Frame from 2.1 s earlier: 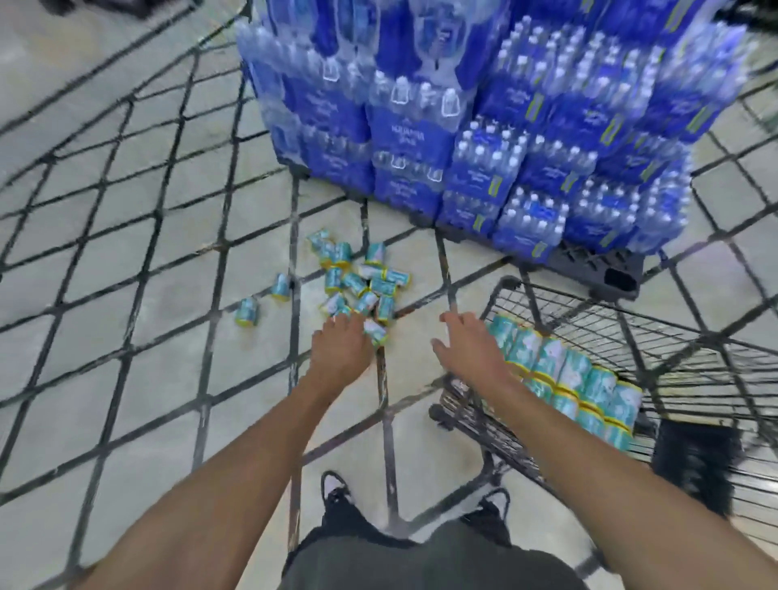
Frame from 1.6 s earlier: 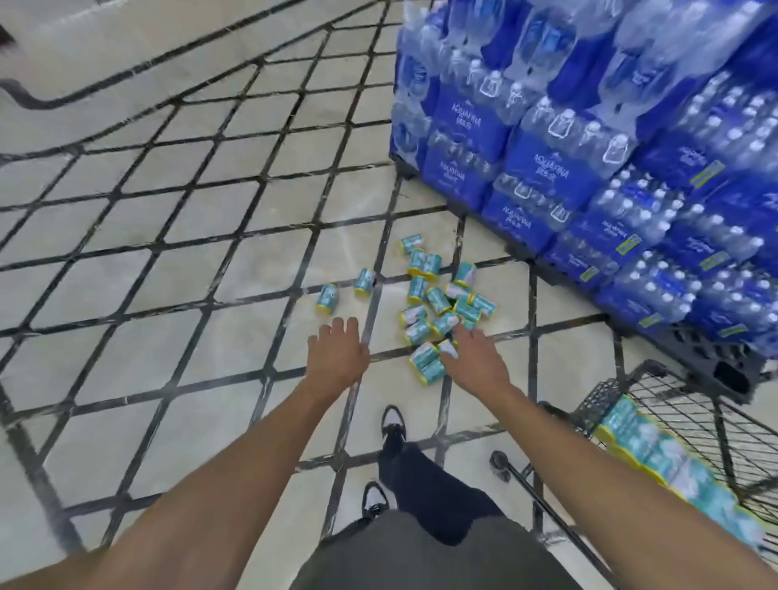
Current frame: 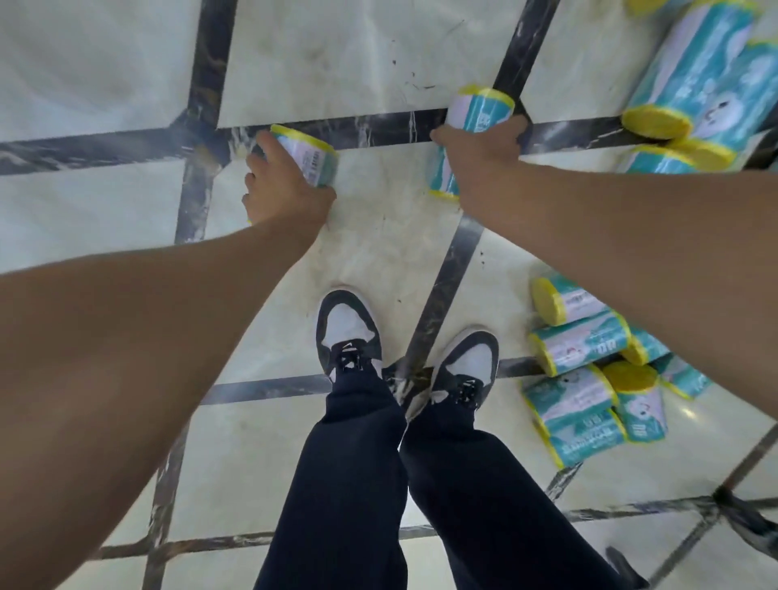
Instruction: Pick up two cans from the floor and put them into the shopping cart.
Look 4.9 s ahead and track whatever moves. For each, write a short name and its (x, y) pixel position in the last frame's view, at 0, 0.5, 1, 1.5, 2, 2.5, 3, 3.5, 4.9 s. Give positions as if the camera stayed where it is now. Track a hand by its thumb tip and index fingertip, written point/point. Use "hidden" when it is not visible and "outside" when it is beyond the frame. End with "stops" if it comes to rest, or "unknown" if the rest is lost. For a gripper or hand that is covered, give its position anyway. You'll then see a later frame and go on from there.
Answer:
teal can with yellow rims: (300, 161) (336, 325) hidden hidden hidden hidden outside outside hidden
teal can with yellow rims: (469, 140) outside hidden hidden hidden outside outside outside outside
left hand: (331, 190)/(269, 141) (541, 428)/(205, 214) unknown

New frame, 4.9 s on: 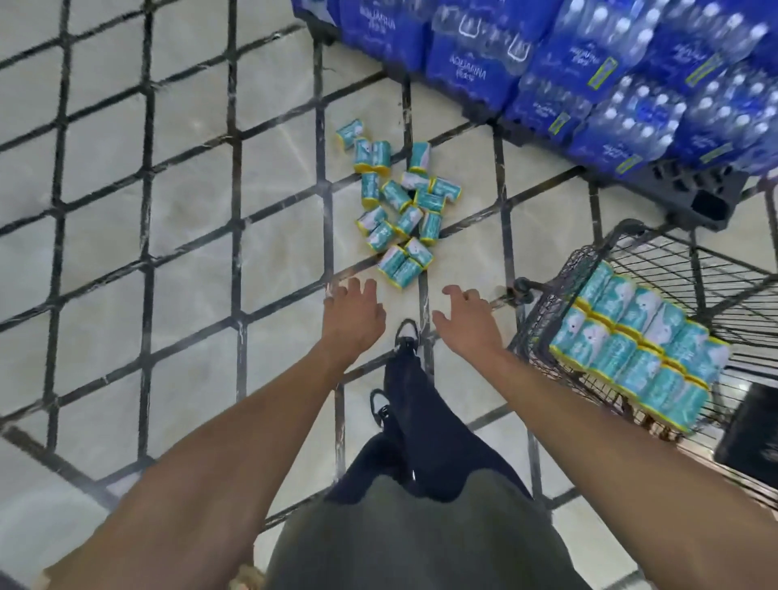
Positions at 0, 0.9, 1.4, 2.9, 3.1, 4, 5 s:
teal can with yellow rims: (391, 260) (391, 258) (392, 258) (527, 336) (625, 398) (725, 370) (743, 343)
teal can with yellow rims: (406, 273) (404, 273) (414, 284) (622, 399) (709, 461) outside (769, 359)
left hand: (376, 309)/(364, 293) (388, 258)/(379, 250) (399, 267)/(383, 251) (558, 356)/(515, 315) (654, 415)/(607, 371) (757, 377)/(694, 335) (738, 341)/(705, 309)
right hand: (438, 313)/(446, 295) (397, 256)/(410, 269) (403, 266)/(420, 278) (617, 373)/(654, 382) (727, 435)/(760, 445) outside (767, 360)/(772, 356)

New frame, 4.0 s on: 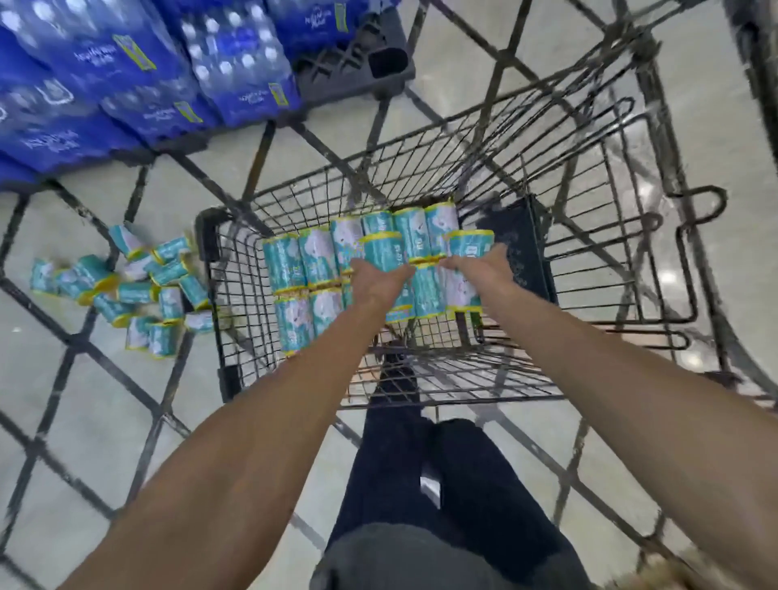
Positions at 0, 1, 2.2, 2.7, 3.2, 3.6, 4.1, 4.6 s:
teal can with yellow rims: (388, 275) (399, 229) stops
teal can with yellow rims: (468, 270) (436, 219) stops
teal can with yellow rims: (163, 339) (163, 339) (163, 339) (163, 339) (163, 339) (162, 333) (164, 334) (58, 353)
teal can with yellow rims: (201, 320) (201, 320) (201, 320) (201, 320) (201, 320) (196, 323) (201, 322) (108, 336)
left hand: (410, 261)/(351, 260) (401, 222)/(362, 214) outside outside (142, 351)/(125, 346) (173, 341)/(146, 334) (176, 340)/(151, 333) (69, 350)/(50, 350)
right hand: (437, 257)/(486, 249) (436, 216)/(447, 202) outside/(20, 465) (82, 392)/(98, 361) (170, 343)/(177, 316) (197, 337)/(193, 313) (204, 337)/(197, 315) (79, 338)/(110, 318)

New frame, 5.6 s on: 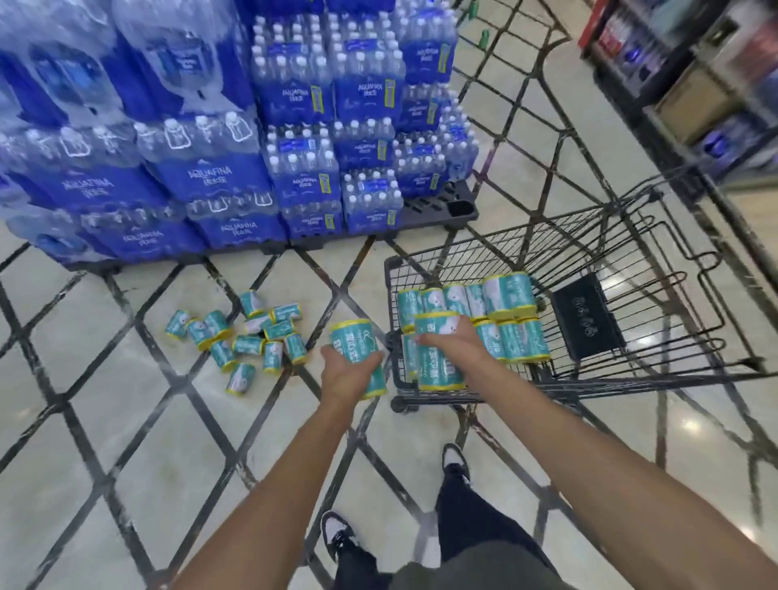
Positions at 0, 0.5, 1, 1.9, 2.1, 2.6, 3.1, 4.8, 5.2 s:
teal can with yellow rims: (359, 358) (506, 322) (500, 336) hidden hidden (512, 331) stops
teal can with yellow rims: (439, 352) (569, 335) (536, 335) stops
teal can with yellow rims: (241, 378) (241, 378) (241, 378) (241, 378) (241, 378) (241, 378) (241, 378) (240, 368) (200, 346)
teal can with yellow rims: (274, 355) (274, 355) (274, 355) (274, 355) (274, 355) (274, 355) (274, 355) (268, 352) (242, 320)
left hand: (383, 350)/(346, 349) (528, 313)/(480, 313) (520, 332)/(482, 331) (488, 306)/(462, 301) (432, 319)/(407, 313) (271, 445)/(248, 439) (206, 420)/(192, 416) (246, 363)/(232, 367) (206, 332)/(189, 346)
right hand: (407, 335)/(444, 319) (550, 318)/(576, 314) (521, 329)/(543, 322) (527, 312)/(524, 299) (482, 309)/(476, 293) (352, 381)/(356, 357) (268, 383)/(280, 361) (250, 354)/(273, 347) (220, 323)/(245, 314)

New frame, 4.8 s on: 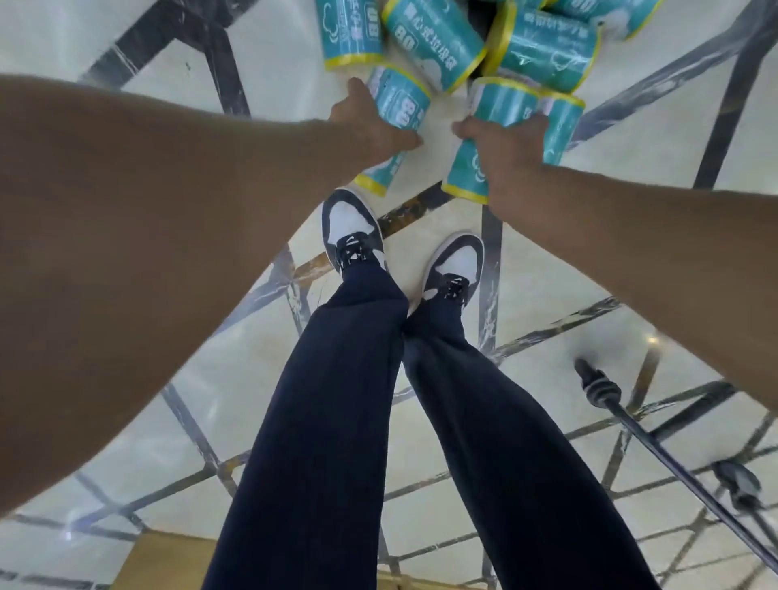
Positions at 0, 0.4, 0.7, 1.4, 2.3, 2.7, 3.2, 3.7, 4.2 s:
teal can with yellow rims: (390, 128) (457, 280) hidden hidden outside outside outside stops
teal can with yellow rims: (490, 140) outside hidden hidden outside outside outside stops
left hand: (421, 135)/(368, 102) (681, 282)/(345, 152) unknown
right hand: (449, 119)/(506, 123) outside unknown

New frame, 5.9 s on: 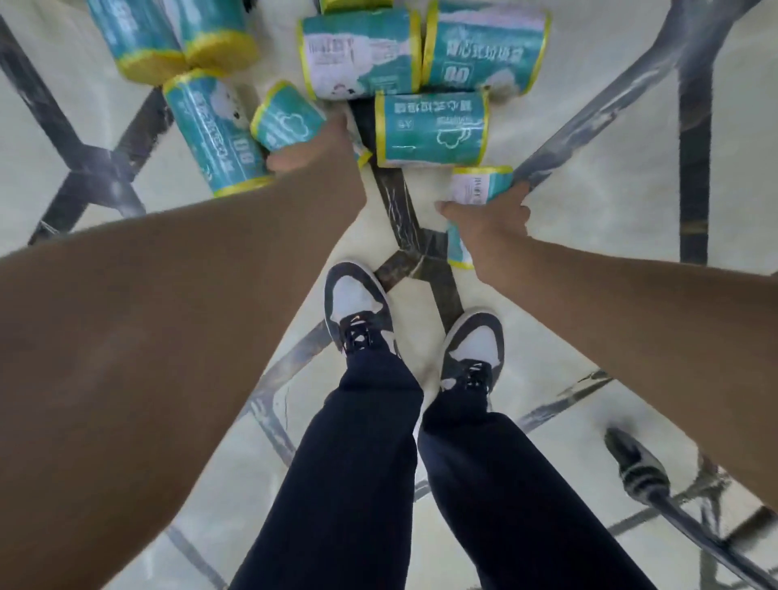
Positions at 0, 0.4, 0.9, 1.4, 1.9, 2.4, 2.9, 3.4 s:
teal can with yellow rims: hidden (307, 162) (317, 312) hidden hidden outside outside outside
teal can with yellow rims: (477, 215) (501, 237) hidden hidden hidden hidden hidden hidden
right hand: (433, 199)/(506, 188) (456, 219)/(520, 202) unknown

